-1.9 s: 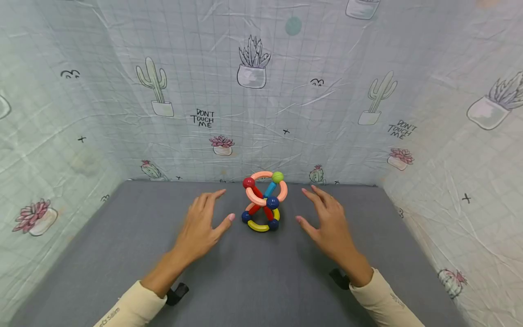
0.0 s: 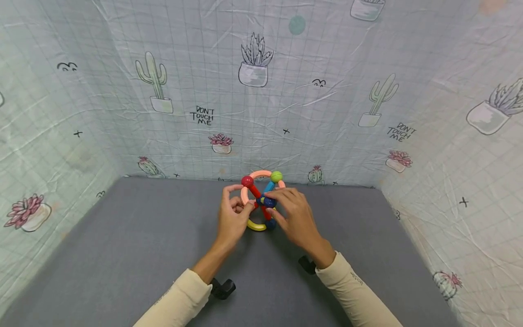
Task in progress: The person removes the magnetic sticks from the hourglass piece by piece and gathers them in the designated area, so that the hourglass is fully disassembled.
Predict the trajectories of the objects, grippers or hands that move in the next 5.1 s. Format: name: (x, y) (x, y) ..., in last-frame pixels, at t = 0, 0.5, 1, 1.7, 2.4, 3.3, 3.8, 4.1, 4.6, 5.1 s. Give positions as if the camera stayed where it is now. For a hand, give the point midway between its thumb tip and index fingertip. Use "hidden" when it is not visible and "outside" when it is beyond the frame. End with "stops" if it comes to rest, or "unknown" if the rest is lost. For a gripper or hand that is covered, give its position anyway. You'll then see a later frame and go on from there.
pink curved magnetic stick: (245, 197) (232, 210) (183, 227) (124, 254) (108, 262) (103, 267) stops
dark blue magnetic ball: (270, 202) (270, 202) (270, 202) (270, 203) (270, 202) (270, 203) (270, 203) (270, 202) (269, 201) (249, 195)
left hand: (248, 194) (232, 210) (183, 227) (122, 255) (108, 261) (201, 220) (272, 208) (273, 205) (271, 202) (250, 195)

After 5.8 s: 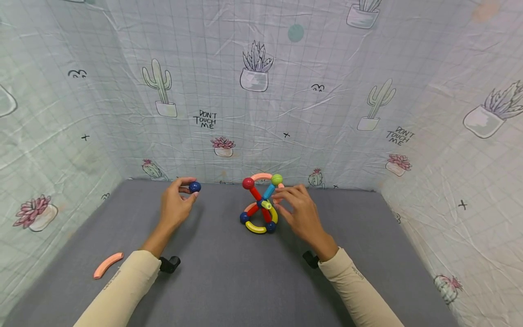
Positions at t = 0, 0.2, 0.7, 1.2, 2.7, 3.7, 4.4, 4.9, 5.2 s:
short lime magnetic stick: (266, 205) (266, 205) (266, 205) (266, 205) (269, 208) (330, 222) (349, 235) stops
left hand: (194, 187) (189, 187) (186, 192) (207, 177) (255, 176) stops

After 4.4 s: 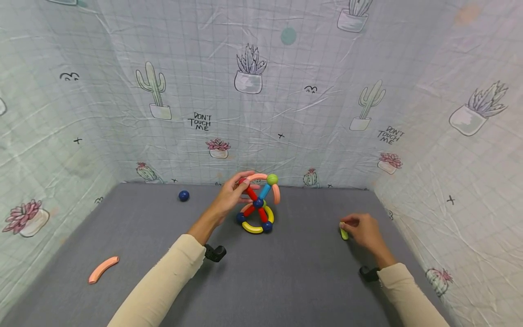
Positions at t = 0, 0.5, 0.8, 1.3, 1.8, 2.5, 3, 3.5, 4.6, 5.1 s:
pink curved magnetic stick: (277, 193) (277, 193) (277, 193) (277, 193) (277, 193) (277, 193) (277, 193) (276, 193) (252, 214) (205, 230)
left hand: (250, 176) (251, 177) (251, 177) (250, 176) (250, 177) (246, 175) (268, 193) (275, 192) (251, 213) (204, 229)
right hand: (340, 224) (342, 223) (329, 209) (290, 184) (269, 170) stops

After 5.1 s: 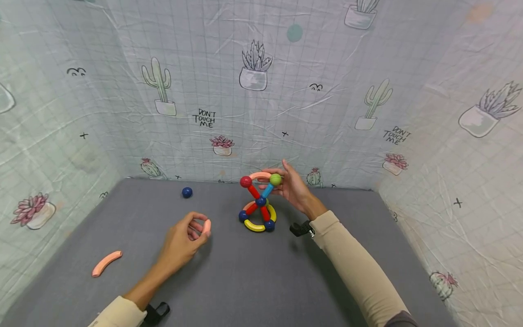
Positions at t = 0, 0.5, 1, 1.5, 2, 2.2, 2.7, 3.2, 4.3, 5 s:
pink curved magnetic stick: (208, 227) (154, 246) (144, 252) (141, 256) (139, 261) stops
red magnetic ball: (246, 182) (246, 182) (246, 182) (246, 182) (246, 182) (247, 181) (247, 181) (247, 181) (244, 180) (226, 183)
left hand: (206, 226) (156, 246) (147, 248) (202, 207) (246, 184) (251, 182) (251, 183) (250, 183) (250, 179) (228, 182)
right hand: (271, 166) (269, 165) (268, 166) (265, 167) (264, 167) (264, 167) (264, 168) (262, 173) stops

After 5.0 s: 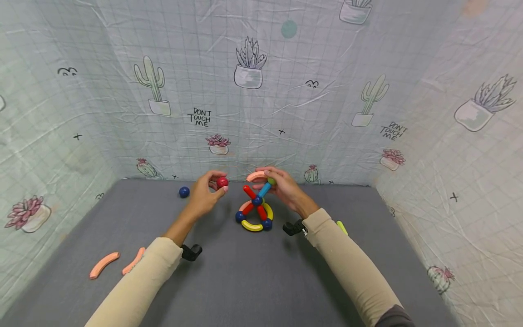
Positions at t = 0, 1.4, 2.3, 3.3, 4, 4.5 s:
red magnetic ball: (222, 183) (172, 193) stops
pink curved magnetic stick: (256, 174) (256, 175) (257, 175) (258, 175) (255, 173) (228, 195)
left hand: (225, 181) (170, 194) (214, 174) (256, 176) (249, 172) (226, 196)

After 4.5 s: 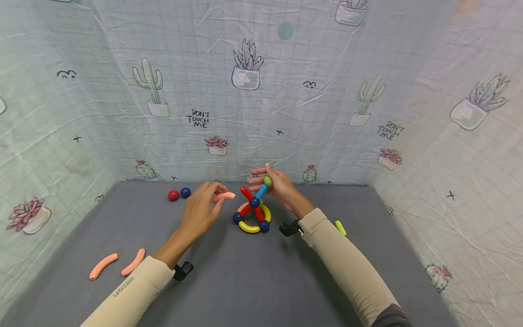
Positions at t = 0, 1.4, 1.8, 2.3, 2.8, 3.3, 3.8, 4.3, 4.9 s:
pink curved magnetic stick: (226, 195) (158, 249) stops
left hand: (225, 196) (159, 250) (167, 237) (206, 219) (238, 195) (244, 192) (261, 184) stops
right hand: (256, 169) (257, 169) (261, 168) (266, 173) (260, 169) (259, 162) (260, 162) (262, 167) (257, 192)

